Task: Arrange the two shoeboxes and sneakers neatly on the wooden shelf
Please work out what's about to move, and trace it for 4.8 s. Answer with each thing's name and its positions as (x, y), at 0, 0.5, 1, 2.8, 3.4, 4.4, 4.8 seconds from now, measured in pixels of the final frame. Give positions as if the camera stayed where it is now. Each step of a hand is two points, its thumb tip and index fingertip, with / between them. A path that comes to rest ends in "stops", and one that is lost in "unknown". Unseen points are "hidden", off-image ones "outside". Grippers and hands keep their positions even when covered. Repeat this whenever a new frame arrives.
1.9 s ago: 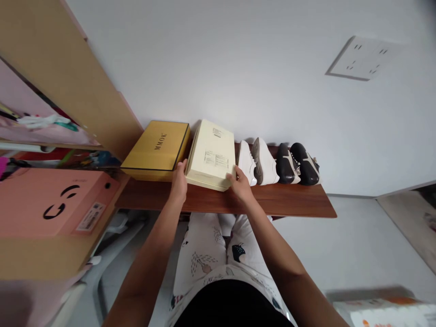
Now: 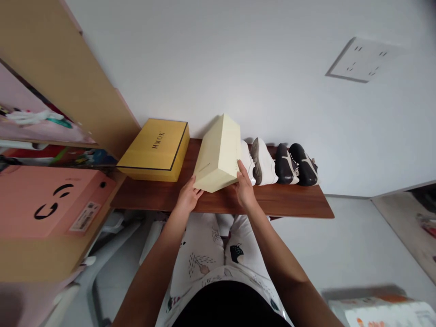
cream shoebox: (218, 153) (206, 156) stops
white sneaker: (247, 161) (247, 161) (247, 161) (246, 162) (249, 146) (240, 155) (239, 155)
left hand: (194, 176)/(197, 175) (185, 169)/(183, 166) (187, 169)/(184, 164) (257, 182)/(256, 182) (247, 168)/(245, 164) (245, 170)/(243, 168) (246, 172)/(242, 166)
right hand: (239, 172)/(240, 162) (230, 173)/(225, 166) (225, 172)/(220, 170) (265, 181)/(268, 178) (262, 173)/(267, 172) (257, 176)/(257, 171) (259, 174)/(259, 169)

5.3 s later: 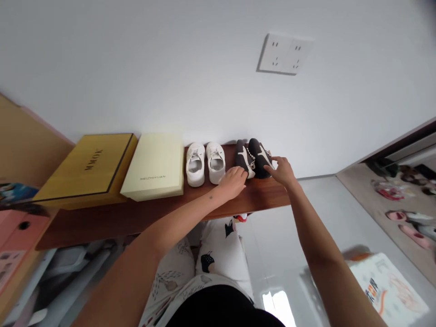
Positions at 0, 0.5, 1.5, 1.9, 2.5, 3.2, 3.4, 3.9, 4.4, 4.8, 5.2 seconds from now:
left hand: (245, 185)/(245, 177) (248, 172)/(248, 171) (246, 175)/(245, 170) (247, 174)/(245, 168) (233, 197)/(234, 184) (197, 260)/(204, 256) (189, 250)/(191, 251) (138, 190)/(141, 195) (138, 187)/(137, 196) (139, 187)/(136, 197) (145, 181)/(133, 190)
right hand: (264, 167)/(269, 161) (258, 173)/(265, 171) (255, 176)/(256, 167) (255, 175)/(256, 167) (244, 182)/(245, 177) (198, 258)/(198, 253) (196, 246)/(195, 250) (219, 166)/(220, 168) (213, 176)/(219, 168) (203, 174)/(203, 178) (212, 178)/(209, 181)

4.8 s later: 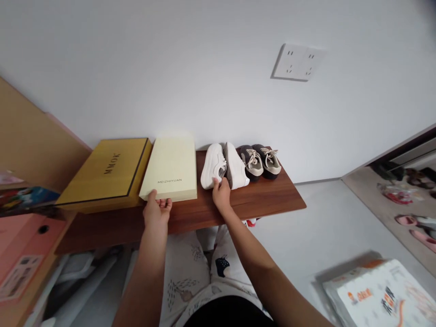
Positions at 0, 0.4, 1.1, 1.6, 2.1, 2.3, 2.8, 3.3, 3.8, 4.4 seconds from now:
cream shoebox: (171, 168) (175, 164) (176, 161) (174, 160) (177, 159) (178, 158) (182, 165) (174, 169) (178, 172) (178, 172)
black sneaker with beige stripe: (251, 162) (251, 162) (251, 162) (251, 162) (252, 160) (259, 160) stops
left hand: (158, 192)/(155, 201) (166, 185)/(154, 194) (186, 195)/(170, 194) (188, 191)/(172, 191) unknown
right hand: (218, 178)/(218, 182) (227, 181)/(223, 184) (267, 174)/(272, 166) (286, 167)/(286, 169) (256, 172)/(258, 169) (267, 170)/(264, 170) (267, 178)/(272, 173) (238, 186)/(244, 174) (238, 186)/(251, 174) (239, 186)/(254, 175)

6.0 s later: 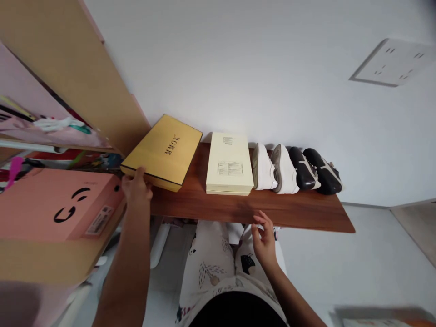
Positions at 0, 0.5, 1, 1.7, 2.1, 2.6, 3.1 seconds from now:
yellow MMOK shoebox: (163, 152) (175, 158) (181, 157) stops
left hand: (146, 166)/(140, 168) (187, 193)/(188, 193) (190, 192)/(192, 193) (190, 190)/(192, 190) (190, 193)/(186, 185) (202, 202)/(197, 189) (179, 215)/(180, 214)
right hand: (254, 227)/(253, 219) (247, 209)/(252, 195) (222, 188)/(228, 170) (225, 185)/(231, 169) (223, 186)/(232, 170) (222, 186)/(231, 170) (209, 246)/(205, 241)

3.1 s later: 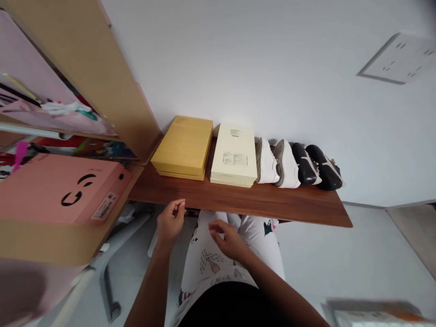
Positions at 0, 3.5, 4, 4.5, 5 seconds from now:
yellow MMOK shoebox: (184, 146) (186, 144) (175, 140) (171, 142) (176, 148)
left hand: (183, 204)/(183, 203) (163, 167)/(164, 169) (143, 162)/(146, 159) unknown
right hand: (212, 234)/(207, 230) (188, 153)/(201, 146) (193, 158)/(197, 148) (185, 159)/(190, 157) (188, 165)/(191, 162)

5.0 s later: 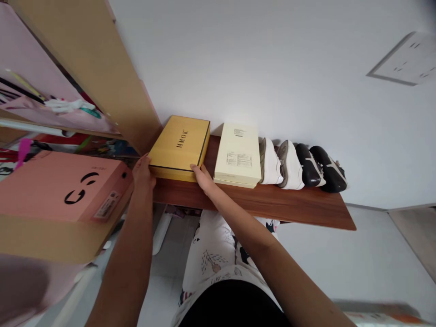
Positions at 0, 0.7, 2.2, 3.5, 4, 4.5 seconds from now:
cream shoebox: (238, 153) (238, 153) (235, 151) (245, 152) (253, 153) (240, 149)
left hand: (150, 157)/(148, 156) (142, 157)/(135, 153) (211, 162)/(211, 160) (216, 156)/(225, 159) (225, 170)/(230, 171) (218, 165)/(216, 161)
right hand: (192, 165)/(194, 161) (199, 168)/(207, 154) (255, 170)/(247, 170) (254, 163)/(256, 153) (274, 169)/(274, 157) (263, 170)/(257, 161)

